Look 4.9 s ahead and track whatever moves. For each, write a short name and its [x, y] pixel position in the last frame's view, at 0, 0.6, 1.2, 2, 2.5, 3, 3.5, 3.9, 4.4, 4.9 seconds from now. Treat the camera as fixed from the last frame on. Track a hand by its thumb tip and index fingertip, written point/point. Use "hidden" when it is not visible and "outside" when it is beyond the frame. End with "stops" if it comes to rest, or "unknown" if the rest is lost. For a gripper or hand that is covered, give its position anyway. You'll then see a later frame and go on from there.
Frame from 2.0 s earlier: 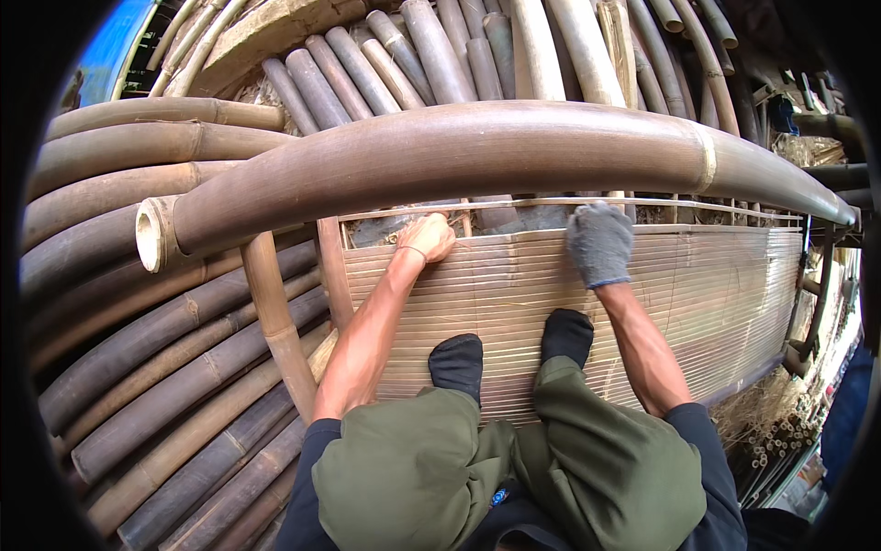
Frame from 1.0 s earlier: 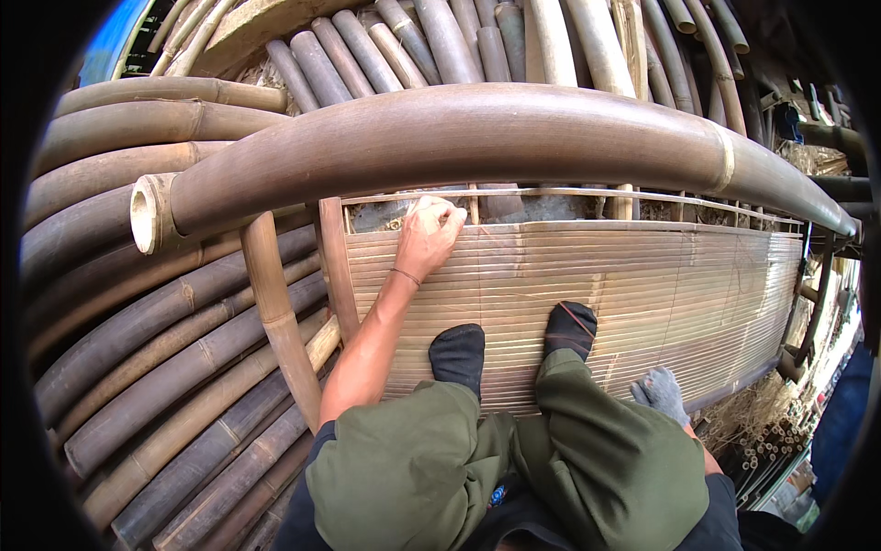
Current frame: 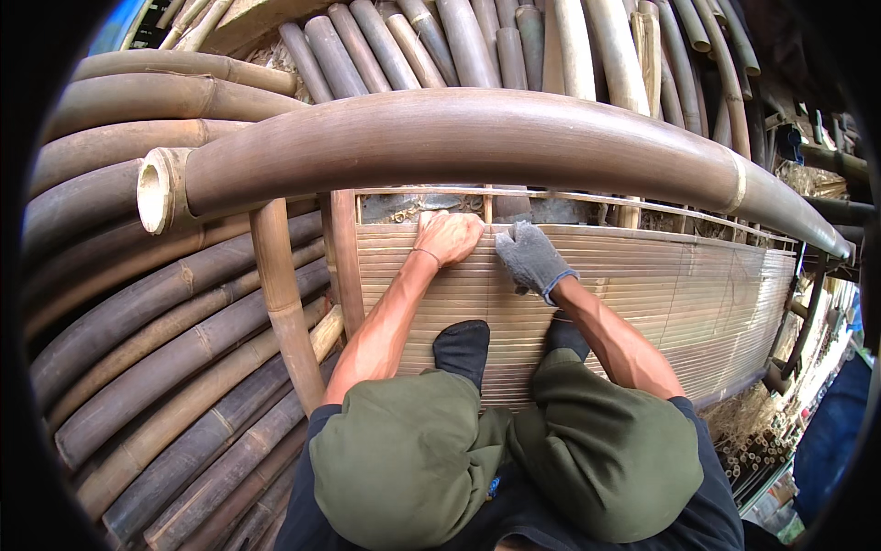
thin reddish cord: [491, 237] [514, 229] [520, 234] hidden hidden hidden hidden hidden hidden hidden
thin reddish cord: hidden hidden hidden [648, 327] [652, 322] [677, 325] [653, 331] [632, 332] [666, 327] [665, 327]
left hand: [477, 221]/[473, 233] [477, 223]/[476, 235] [479, 241]/[485, 223] [405, 264]/[373, 263] [643, 266]/[636, 254] [682, 249]/[680, 244] [635, 214]/[622, 218] [637, 220]/[631, 224] [667, 235]/[660, 234] [657, 220]/[647, 218]
right hand: [494, 250]/[505, 246] [549, 242]/[546, 240] [575, 243]/[575, 237] [695, 386]/[699, 380] [683, 251]/[684, 250] [726, 328]/[711, 315] [761, 254]/[757, 259] [654, 216]/[649, 217] [686, 245]/[692, 232] [761, 374]/[756, 381]

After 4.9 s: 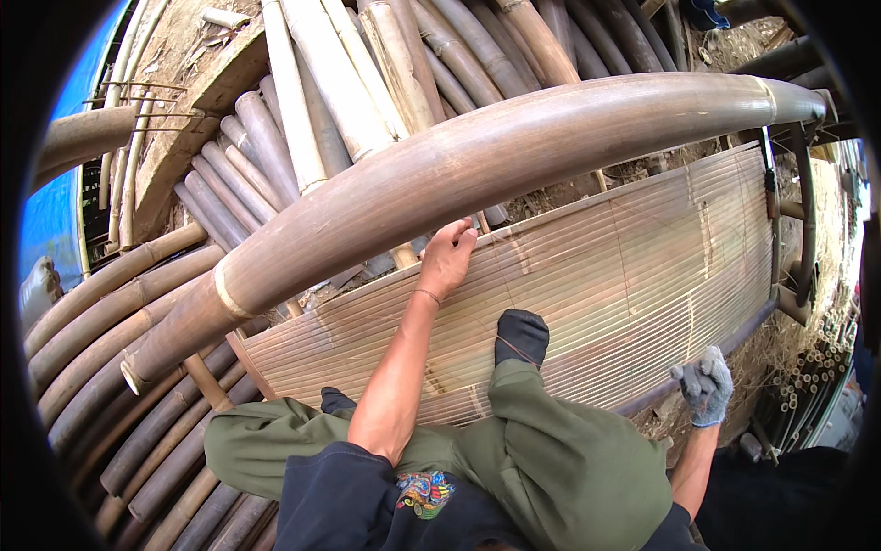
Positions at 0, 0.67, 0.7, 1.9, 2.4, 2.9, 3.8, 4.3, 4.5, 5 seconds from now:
thin reddish cord: hidden hidden hidden hidden hidden [629, 274] [630, 280] [621, 300] [625, 283] [642, 276]
left hand: [469, 228]/[470, 225] [488, 242]/[482, 247] [488, 240]/[481, 246] [489, 241]/[486, 250] [478, 243]/[473, 239] [589, 214]/[597, 202] [578, 199]/[573, 192] [628, 231]/[633, 224] [616, 218]/[616, 210] [605, 195]/[604, 182]
right hand: [718, 362]/[713, 371] [528, 254]/[541, 237] [518, 251]/[531, 236] [517, 325]/[506, 311] [561, 289]/[565, 306] [669, 243]/[674, 227] [727, 220]/[726, 224] [763, 434]/[765, 434] [756, 366]/[778, 367] [718, 237]/[706, 237]

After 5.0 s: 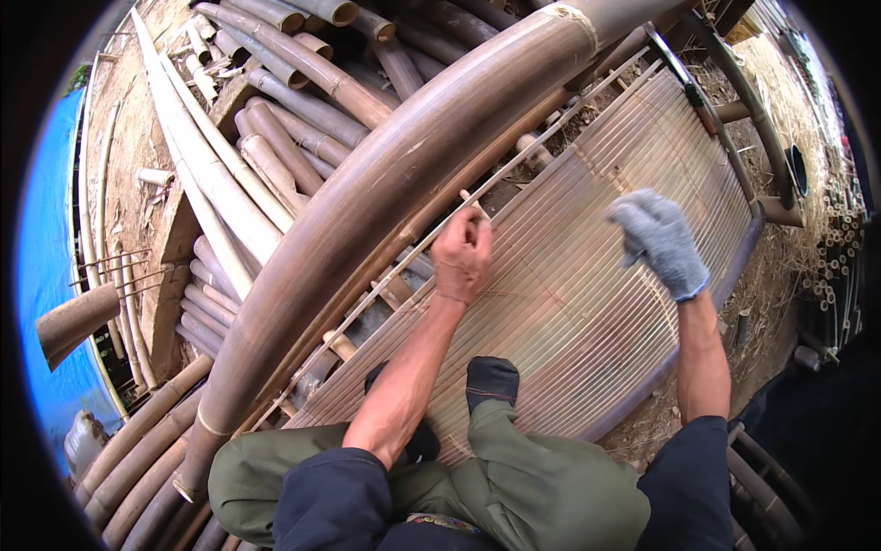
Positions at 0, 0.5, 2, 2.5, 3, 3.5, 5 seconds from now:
thin reddish cord: [548, 293] [529, 298] [548, 293] [527, 274] [546, 283] [557, 290] hidden
left hand: [486, 227]/[481, 213] [474, 233]/[471, 231] [488, 229]/[484, 235] [499, 238]/[484, 235] [522, 253]/[487, 231] [512, 252]/[476, 230] [558, 93]/[515, 31]
right hand: [616, 212]/[609, 216] [508, 196]/[512, 195] [590, 252]/[599, 222] [549, 254]/[561, 258] [577, 278]/[582, 280] [587, 276]/[589, 285] [670, 126]/[670, 121]

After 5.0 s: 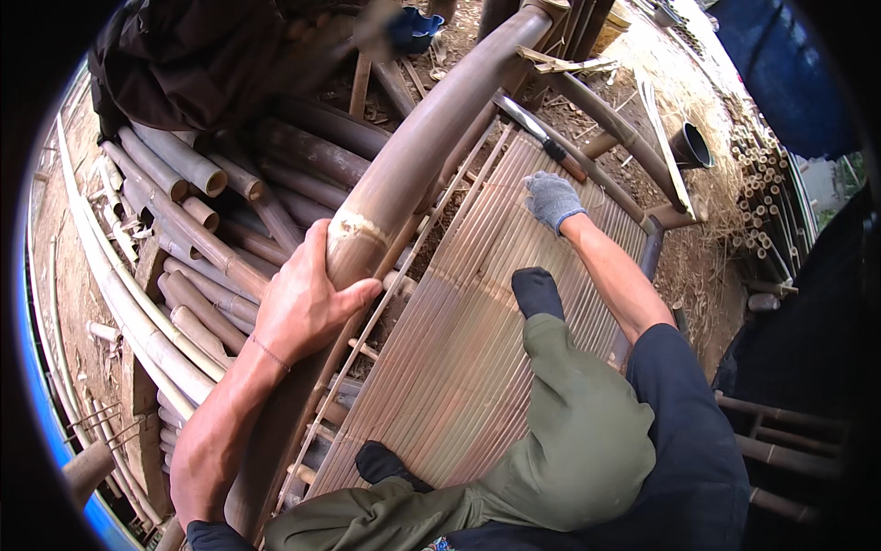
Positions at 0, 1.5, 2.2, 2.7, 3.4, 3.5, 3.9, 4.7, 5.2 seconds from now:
thin reddish cord: hidden [534, 138] [532, 244] [531, 247] [572, 156] [580, 159] [543, 238] [534, 207] [522, 211]
left hand: [370, 285]/[327, 223] [476, 201]/[469, 206] [463, 199]/[457, 215] [468, 195]/[465, 207] [457, 190]/[461, 189] [462, 193]/[463, 197] [477, 199]/[465, 204] [480, 199]/[478, 213] [479, 201]/[478, 208]
right hand: [529, 196]/[530, 188] [566, 74]/[564, 72] [481, 170]/[484, 170] [480, 185]/[477, 184] [679, 129]/[674, 128] [695, 135]/[696, 131] [519, 179]/[516, 159] [527, 141]/[531, 159] [539, 226]/[536, 226]

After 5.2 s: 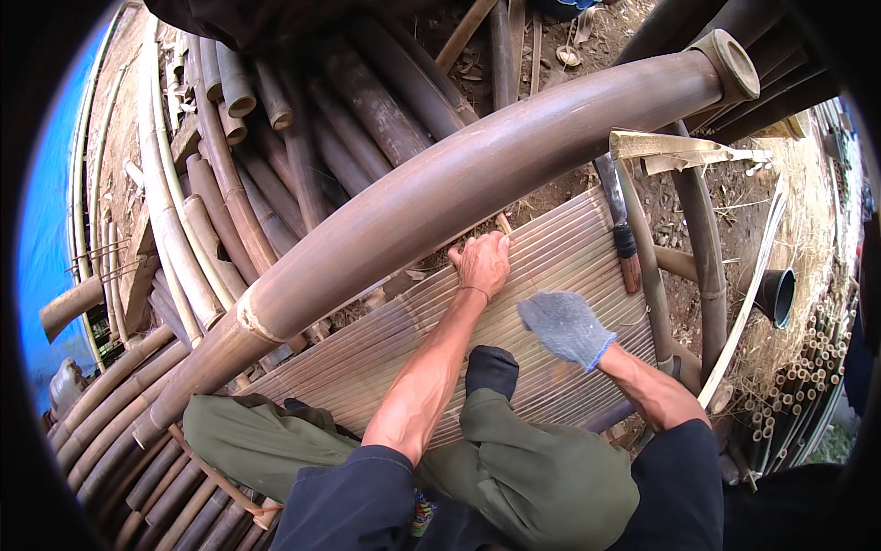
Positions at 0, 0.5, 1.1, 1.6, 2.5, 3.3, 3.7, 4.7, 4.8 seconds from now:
long thin bamboo slat: [330, 314] [330, 314] [330, 314] [347, 312] [287, 368] [344, 331] [345, 325] stops
thin reddish cord: [530, 289] [544, 288] [544, 288] hidden hidden [633, 263] [534, 313] [594, 260] [620, 269]
left hand: [502, 240]/[501, 244] [515, 241]/[509, 223] [549, 209]/[544, 212] [479, 238]/[477, 245] [382, 306]/[369, 312] [514, 233]/[518, 218] [479, 230]/[477, 225] [488, 219]/[486, 219] [483, 224]/[478, 229]
right hand: [535, 319]/[533, 315] [557, 320]/[555, 312] [549, 304]/[551, 315] [562, 295]/[562, 300] [575, 171]/[575, 156] [725, 290]/[723, 281] [528, 189]/[533, 193] [694, 301]/[686, 311] [738, 324]/[730, 330]

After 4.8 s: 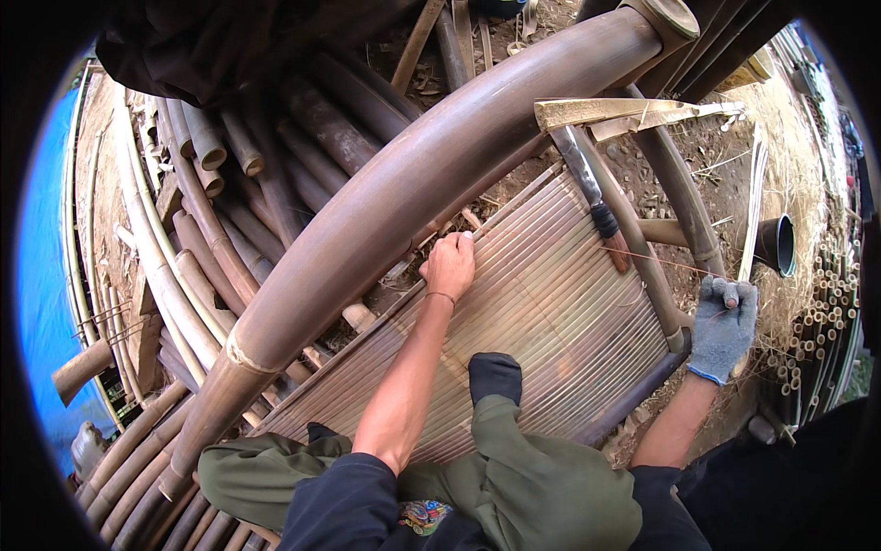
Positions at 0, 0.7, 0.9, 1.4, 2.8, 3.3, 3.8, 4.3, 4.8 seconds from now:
long thin bamboo slat: [344, 350] [345, 346] [348, 345] [349, 346] [357, 340] [296, 386] [300, 382] [291, 387] [292, 395]
thin reddish cord: hidden hidden hidden hidden hidden [371, 411] [376, 414] [358, 427] [361, 400]
thin reddish cord: [606, 251] [503, 260] [501, 247] [501, 240] hidden hidden hidden hidden hidden
left hand: [464, 231]/[461, 238] [474, 238]/[468, 233] [478, 237]/[469, 228] [478, 238]/[474, 233] [486, 237]/[485, 234] [352, 384]/[358, 374] [357, 377]/[358, 371] [325, 354]/[325, 343] [326, 357]/[333, 361]
right hand: [738, 281]/[731, 288] [500, 241]/[510, 225] [507, 243]/[520, 247] [519, 225]/[527, 223] [569, 289]/[571, 290] [641, 374]/[640, 375] [516, 370]/[522, 343] [359, 363]/[375, 346] [350, 320]/[361, 319]

